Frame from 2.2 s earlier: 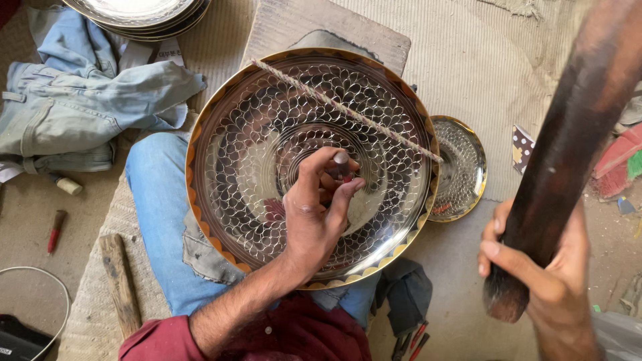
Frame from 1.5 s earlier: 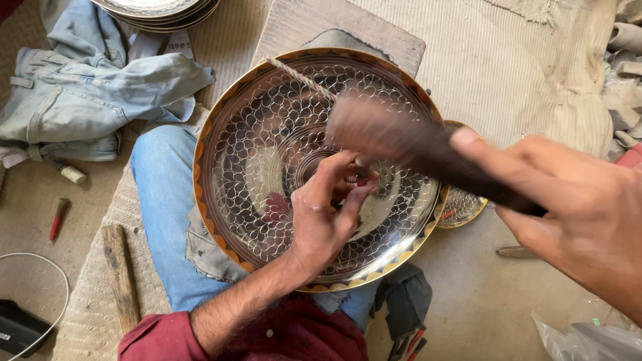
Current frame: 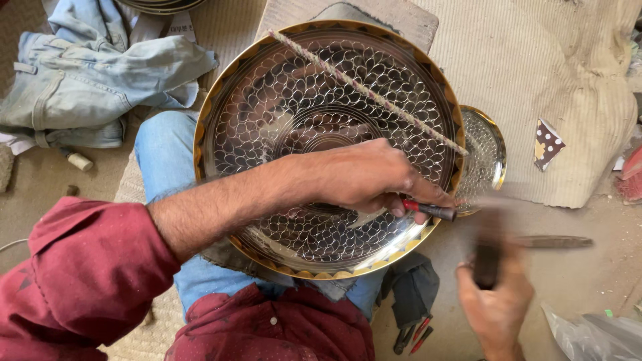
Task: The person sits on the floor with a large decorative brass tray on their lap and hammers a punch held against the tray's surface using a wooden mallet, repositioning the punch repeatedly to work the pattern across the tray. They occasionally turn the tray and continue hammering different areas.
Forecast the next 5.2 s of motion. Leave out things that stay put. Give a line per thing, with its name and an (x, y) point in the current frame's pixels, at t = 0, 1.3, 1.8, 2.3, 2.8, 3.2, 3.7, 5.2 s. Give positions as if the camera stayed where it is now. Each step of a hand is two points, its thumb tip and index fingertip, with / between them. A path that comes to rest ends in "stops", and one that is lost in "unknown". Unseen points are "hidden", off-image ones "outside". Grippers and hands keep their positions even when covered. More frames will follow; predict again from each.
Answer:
metal punch with red band: (421, 208) (367, 158) (373, 165) (412, 185) (414, 216) (397, 165) (369, 161) (406, 212)
dark wooden mallet: (490, 241) (473, 115) (463, 149) (537, 194) (499, 238) (546, 192) (481, 124) (472, 242)
left hand: (399, 210)/(451, 202) (367, 170)/(366, 136) (377, 172)/(376, 133) (403, 196)/(437, 164) (387, 222)/(451, 212) (383, 182)/(410, 141) (369, 173)/(375, 136) (384, 215)/(442, 208)
right hand: (466, 266)/(490, 238) (523, 180)/(519, 82) (535, 204)/(501, 128) (479, 246)/(539, 187) (452, 263)/(490, 235) (487, 238)/(570, 193) (490, 191)/(517, 101) (444, 273)/(500, 242)

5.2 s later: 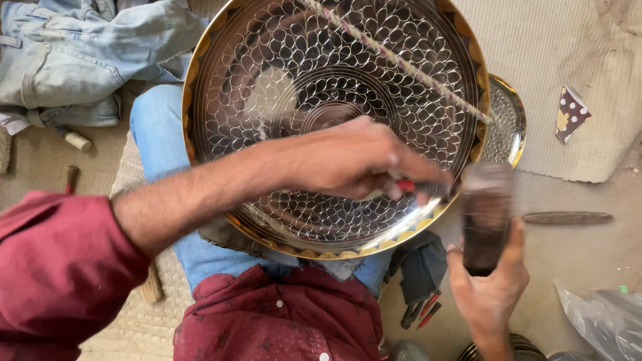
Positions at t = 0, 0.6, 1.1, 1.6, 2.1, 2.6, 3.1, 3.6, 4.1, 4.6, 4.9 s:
metal punch with red band: (417, 188) (402, 147) (371, 145) (410, 170) (412, 205) (404, 151) (405, 163) (375, 145) (379, 157) (409, 193) (403, 212)
dark wooden mallet: (485, 219) (546, 122) (466, 135) (547, 178) (546, 258) (493, 227) (495, 180) (495, 106) (474, 164) (515, 230) (465, 244)
left hand: (393, 191)/(457, 183) (392, 161)/(421, 119) (373, 156)/(380, 107) (399, 182)/(436, 153) (388, 216)/(452, 207) (399, 172)/(434, 125) (389, 180)/(430, 141) (360, 158)/(384, 111) (371, 161)/(401, 120) (389, 202)/(448, 188) (386, 217)/(446, 219)
right hand: (454, 250)/(517, 219) (502, 201)/(568, 115) (514, 182)/(501, 93) (493, 233)/(564, 167) (455, 258)/(538, 256) (448, 252)/(514, 227) (487, 230)/(548, 172) (497, 183)/(516, 88) (509, 210)/(544, 136) (441, 261)/(510, 232) (422, 268)/(483, 246)

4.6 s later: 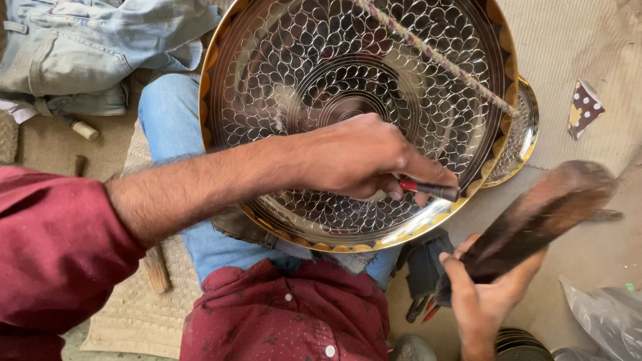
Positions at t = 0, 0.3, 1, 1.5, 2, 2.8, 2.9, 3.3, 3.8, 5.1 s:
metal punch with red band: (422, 188) (416, 206) (414, 158) (398, 147) (393, 145) (408, 208) (406, 212) (415, 164) (404, 160) (399, 212)
dark wooden mallet: (527, 226) (475, 240) (515, 200) (475, 145) (523, 127) (489, 261) (504, 270) (502, 253) (552, 197) (473, 262)
left hand: (402, 196)/(464, 183) (397, 211)/(460, 214) (398, 173)/(444, 140) (380, 161)/(415, 116) (378, 160)/(411, 116) (381, 214)/(407, 208) (382, 218)/(449, 224) (390, 167)/(445, 150) (389, 175)/(431, 142) (378, 212)/(439, 222)
right hand: (450, 256)/(522, 228) (430, 263)/(493, 241) (484, 241)/(546, 199) (491, 200)/(512, 126) (494, 201)/(545, 116) (418, 265)/(489, 255) (422, 267)/(494, 262) (434, 258)/(515, 252) (470, 234)/(543, 186) (423, 263)/(478, 257)

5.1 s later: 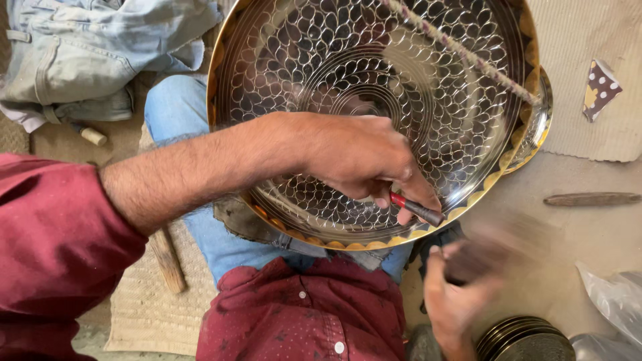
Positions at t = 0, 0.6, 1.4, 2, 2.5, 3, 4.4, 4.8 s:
metal punch with red band: (411, 207) (408, 169) (342, 145) (438, 123) (442, 175) (442, 148) (437, 130) (441, 142)
dark wooden mallet: (487, 253) (510, 199) (445, 133) (514, 281) (526, 285) (501, 205) (590, 256) (513, 178)
left hand: (390, 207)/(453, 215) (374, 172)/(432, 155) (349, 148)/(336, 120) (426, 138)/(465, 94) (414, 184)/(487, 180) (419, 151)/(475, 133) (430, 148)/(464, 103) (425, 159)/(480, 111)
right hand: (435, 255)/(492, 248) (469, 238)/(548, 192) (539, 187)/(493, 97) (411, 246)/(448, 229) (438, 273)/(527, 286) (467, 248)/(540, 216) (542, 238)/(570, 243) (502, 226)/(548, 201)

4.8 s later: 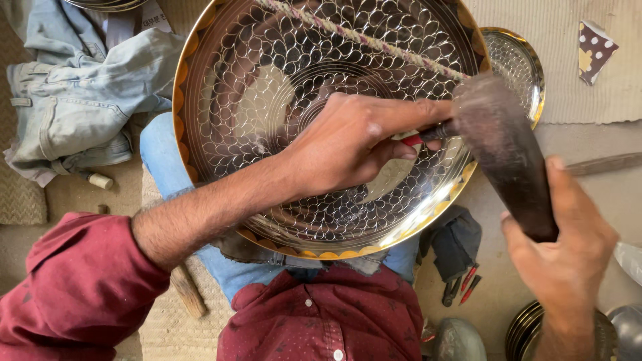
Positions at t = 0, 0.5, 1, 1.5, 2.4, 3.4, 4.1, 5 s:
metal punch with red band: (423, 136) (435, 162) (430, 198) (429, 153) (407, 131) (428, 188) (417, 205) (385, 131)
dark wooden mallet: (510, 158) (545, 199) (519, 258) (500, 176) (536, 124) (540, 242) (463, 239) (487, 120)
left hand: (412, 155)/(455, 100) (408, 173)/(480, 147) (405, 202)/(469, 218) (406, 163)/(462, 129) (412, 150)/(427, 103) (398, 197)/(466, 186) (402, 213)/(451, 236) (377, 149)/(397, 105)
right hand: (507, 209)/(549, 177) (472, 241)/(555, 212) (443, 237)/(518, 241) (481, 222)/(572, 199) (536, 198)/(596, 144) (447, 248)/(539, 242) (438, 244)/(481, 249) (512, 186)/(534, 103)

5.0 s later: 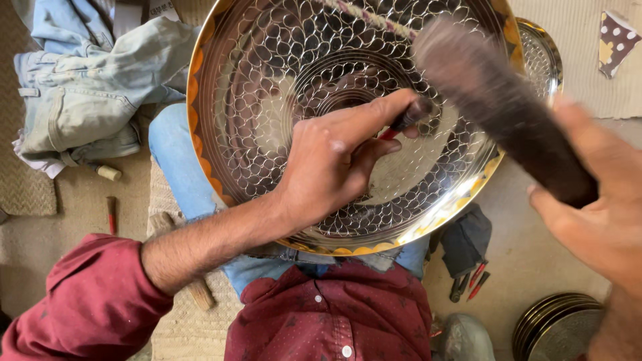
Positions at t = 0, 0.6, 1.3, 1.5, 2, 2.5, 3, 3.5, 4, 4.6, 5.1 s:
large engraved brass tray: (354, 94) (354, 94) (354, 94) (354, 94) (354, 94) (354, 94) (354, 94) (354, 94) (354, 94) (354, 94) (353, 109)
metal punch with red band: (400, 123) (406, 123) (438, 172) (435, 183) (419, 215) (427, 194) (424, 156) (402, 137) (427, 172) (420, 198) (35, 73)
dark wooden mallet: (507, 112) (533, 109) (495, 201) (492, 223) (486, 276) (532, 253) (568, 225) (492, 159) (571, 272) (567, 264) (459, 215)
left hand: (391, 142)/(415, 97) (405, 142)/(422, 96) (407, 176)/(474, 161) (405, 191)/(474, 180) (396, 214)/(439, 242) (402, 192)/(472, 205) (399, 169)/(454, 134) (396, 154)/(427, 107) (404, 183)/(463, 159) (395, 207)/(458, 200) (55, 60)/(22, 26)
right hand: (530, 181)/(558, 95) (537, 193)/(595, 123) (463, 240)/(536, 212) (457, 249)/(531, 235) (453, 247)/(499, 262) (455, 238)/(527, 242) (492, 228)/(595, 217) (514, 214)/(549, 160) (524, 240)/(617, 255) (468, 242)/(573, 257) (437, 203)/(487, 183)

